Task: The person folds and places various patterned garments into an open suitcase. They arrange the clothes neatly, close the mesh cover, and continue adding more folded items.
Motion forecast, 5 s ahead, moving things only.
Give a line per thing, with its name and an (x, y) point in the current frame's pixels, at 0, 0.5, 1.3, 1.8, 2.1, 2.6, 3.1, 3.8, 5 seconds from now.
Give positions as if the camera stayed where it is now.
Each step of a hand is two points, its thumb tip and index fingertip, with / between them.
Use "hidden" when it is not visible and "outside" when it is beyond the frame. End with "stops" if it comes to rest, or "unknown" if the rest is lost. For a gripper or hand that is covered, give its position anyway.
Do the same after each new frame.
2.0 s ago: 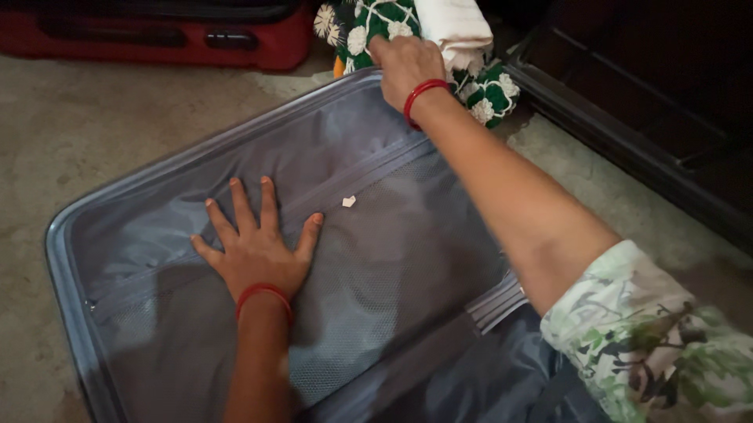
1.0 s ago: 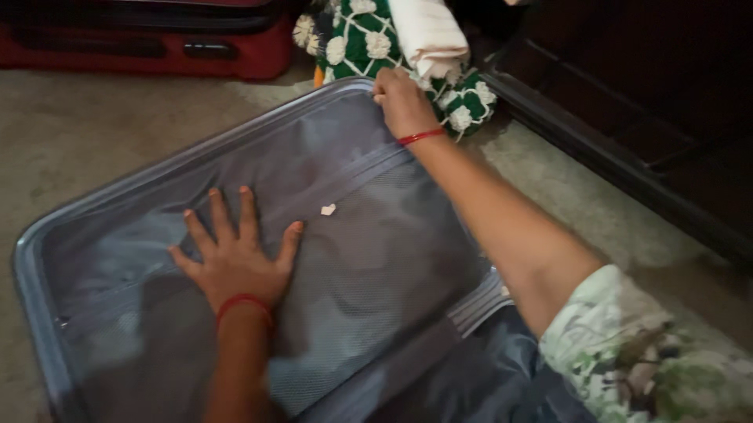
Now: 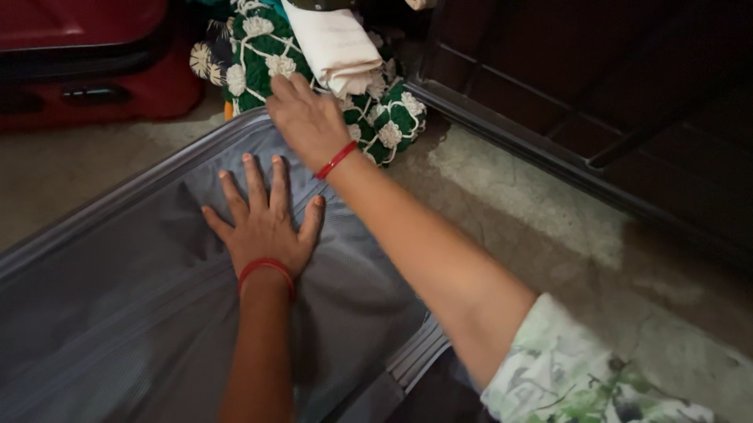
metal zipper pull: (273, 108) (273, 107) (256, 109) (280, 120) (275, 130) (271, 126) (271, 128) (277, 128) (291, 132)
left hand: (319, 198)/(276, 157) (318, 197)/(275, 157) (317, 199)/(273, 159) (315, 201)/(268, 160) (287, 177)/(237, 141) (261, 140)/(250, 119) (251, 137)/(251, 129) (250, 129)/(253, 132) (321, 197)/(295, 162)
right hand: (285, 117)/(279, 112) (289, 109)/(284, 106) (277, 109)/(274, 110) (288, 110)/(279, 113) (279, 119)/(275, 119) (272, 119)/(271, 116) (273, 126)/(270, 120) (283, 118)/(277, 122) (294, 129)/(289, 129)

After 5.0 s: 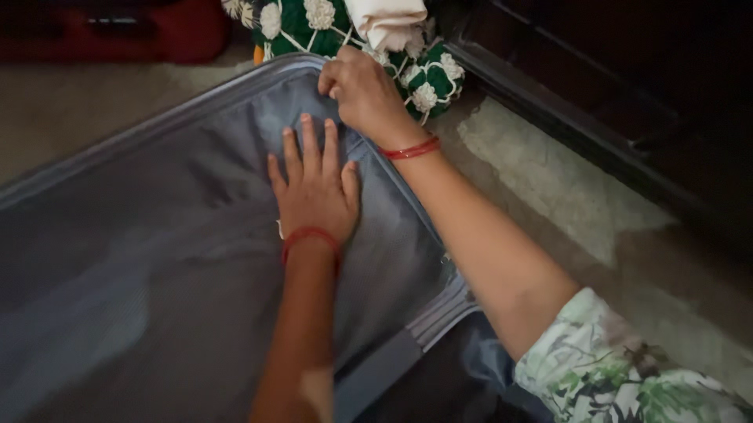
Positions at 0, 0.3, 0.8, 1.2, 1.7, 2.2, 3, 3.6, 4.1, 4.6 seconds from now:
metal zipper pull: (327, 92) (324, 89) (377, 170) (382, 184) (381, 178) (381, 191) (380, 191) (375, 246) (430, 252) (430, 252)
left hand: (350, 165)/(328, 124) (344, 163)/(318, 123) (334, 164)/(311, 126) (339, 173)/(305, 134) (410, 245)/(404, 219) (421, 250)/(401, 210) (397, 247)/(388, 205) (336, 299)/(311, 261) (123, 354)/(63, 309) (173, 342)/(124, 305)
right hand: (331, 90)/(326, 88) (337, 104)/(332, 97) (386, 174)/(386, 170) (397, 183)/(390, 183) (389, 173)/(392, 169) (382, 182)/(380, 179) (386, 195)/(386, 193) (379, 275)/(377, 259) (146, 341)/(114, 277) (173, 329)/(148, 276)

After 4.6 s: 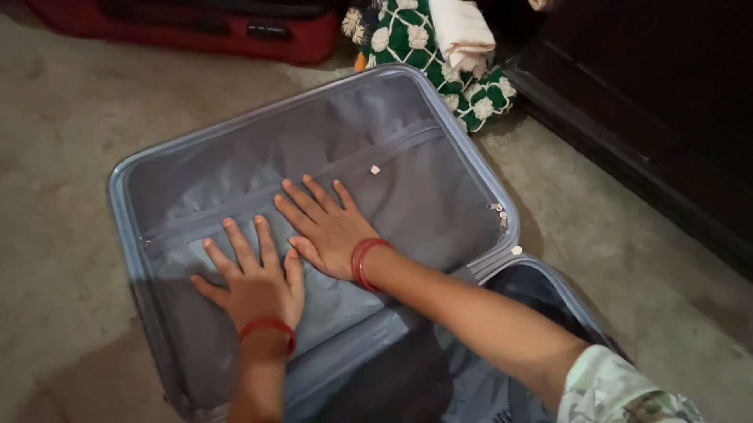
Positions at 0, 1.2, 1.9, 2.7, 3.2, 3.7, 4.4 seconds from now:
left hand: (292, 252)/(259, 219) (238, 241)/(206, 215) (316, 318)/(237, 255) (310, 311)/(232, 260) (240, 397)/(211, 375) outside outside
right hand: (295, 241)/(280, 198) (237, 222)/(229, 187) (292, 309)/(286, 223) (287, 309)/(279, 224) (267, 366)/(261, 341) outside outside

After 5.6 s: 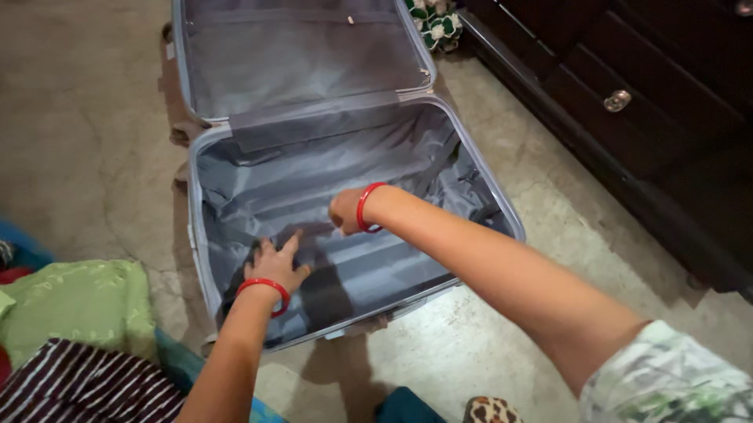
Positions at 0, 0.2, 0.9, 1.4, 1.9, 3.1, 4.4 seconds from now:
gray elastic suitcase strap: (238, 235) (238, 235) (118, 261) (186, 211) (101, 347) stops
gray elastic suitcase strap: (433, 170) (433, 170) (433, 170) (433, 170) (433, 170) (498, 167) hidden
left hand: (308, 272)/(298, 235) (309, 288)/(297, 255) (132, 285)/(108, 258) (193, 247)/(189, 240) (351, 202)/(345, 184) (373, 204)/(370, 197) (131, 274)/(125, 256)
right hand: (343, 236)/(338, 228) (337, 225)/(333, 219) (327, 238)/(319, 232) (368, 219)/(361, 211) (420, 217)/(417, 203) (504, 190)/(510, 187) (132, 235)/(102, 234)

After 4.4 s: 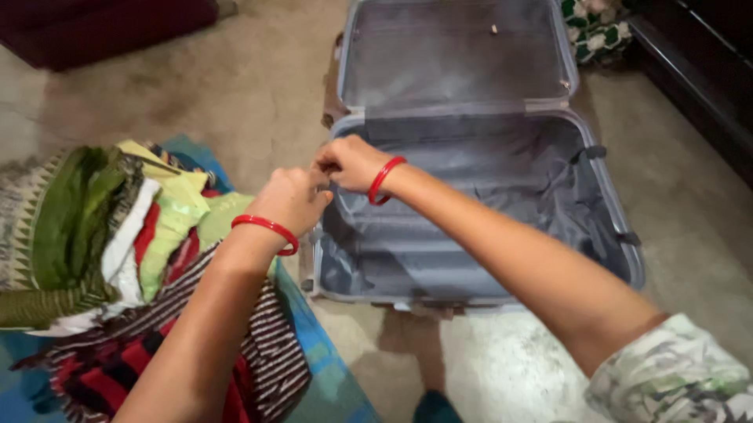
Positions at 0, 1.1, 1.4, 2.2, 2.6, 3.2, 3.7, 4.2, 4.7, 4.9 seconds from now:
red and black striped garment: (129, 374) (129, 374) (129, 374) outside (155, 388) (170, 396) (158, 344) (168, 327) (196, 314) (193, 314)
left hand: (332, 196)/(330, 184) (143, 310)/(136, 295) (142, 377)/(116, 332) (150, 363)/(149, 336) (170, 366)/(160, 339) (190, 367)/(186, 343) (149, 330)/(144, 305) (171, 381)/(170, 356) (177, 320)/(162, 315) (189, 312)/(160, 311)
right hand: (332, 173)/(316, 168) (189, 292)/(183, 284) (199, 344)/(171, 296) (164, 388)/(166, 356) (185, 333)/(186, 310) (215, 333)/(196, 314) (234, 279)/(221, 257) (269, 332)/(240, 321) (276, 280)/(265, 264) (272, 283)/(252, 253)

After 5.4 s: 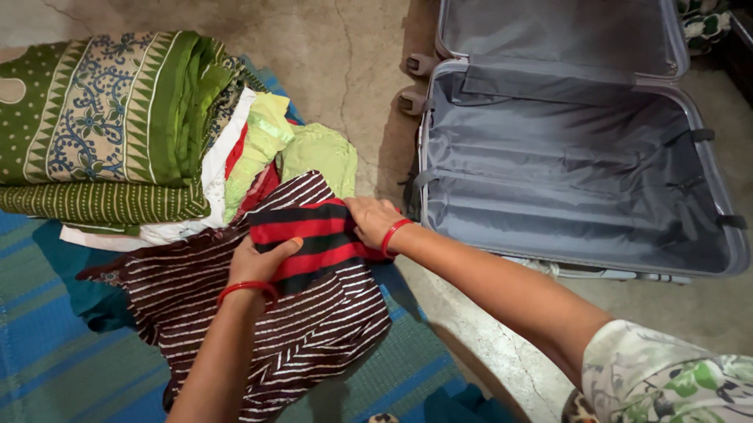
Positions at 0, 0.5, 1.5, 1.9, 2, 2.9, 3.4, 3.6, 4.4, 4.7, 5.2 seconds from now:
red and black striped garment: (312, 241) (366, 214) (542, 199) (499, 229) (499, 229) (507, 223) (506, 221) (517, 224) stops
left hand: (298, 243)/(289, 229) (354, 208)/(351, 171) (471, 185)/(458, 143) (432, 227)/(418, 191) (431, 230)/(416, 196) (426, 237)/(436, 221) (424, 228)/(423, 225) (428, 220)/(432, 215) (166, 190)/(141, 186) (178, 190)/(180, 186) (199, 278)/(141, 269)
right hand: (356, 227)/(344, 202) (371, 229)/(331, 197) (547, 210)/(529, 200) (514, 241)/(495, 232) (520, 242)/(510, 233) (539, 258)/(519, 214) (547, 254)/(512, 217) (526, 231)/(516, 207) (294, 209)/(286, 193) (276, 213)/(263, 175) (317, 237)/(313, 212)

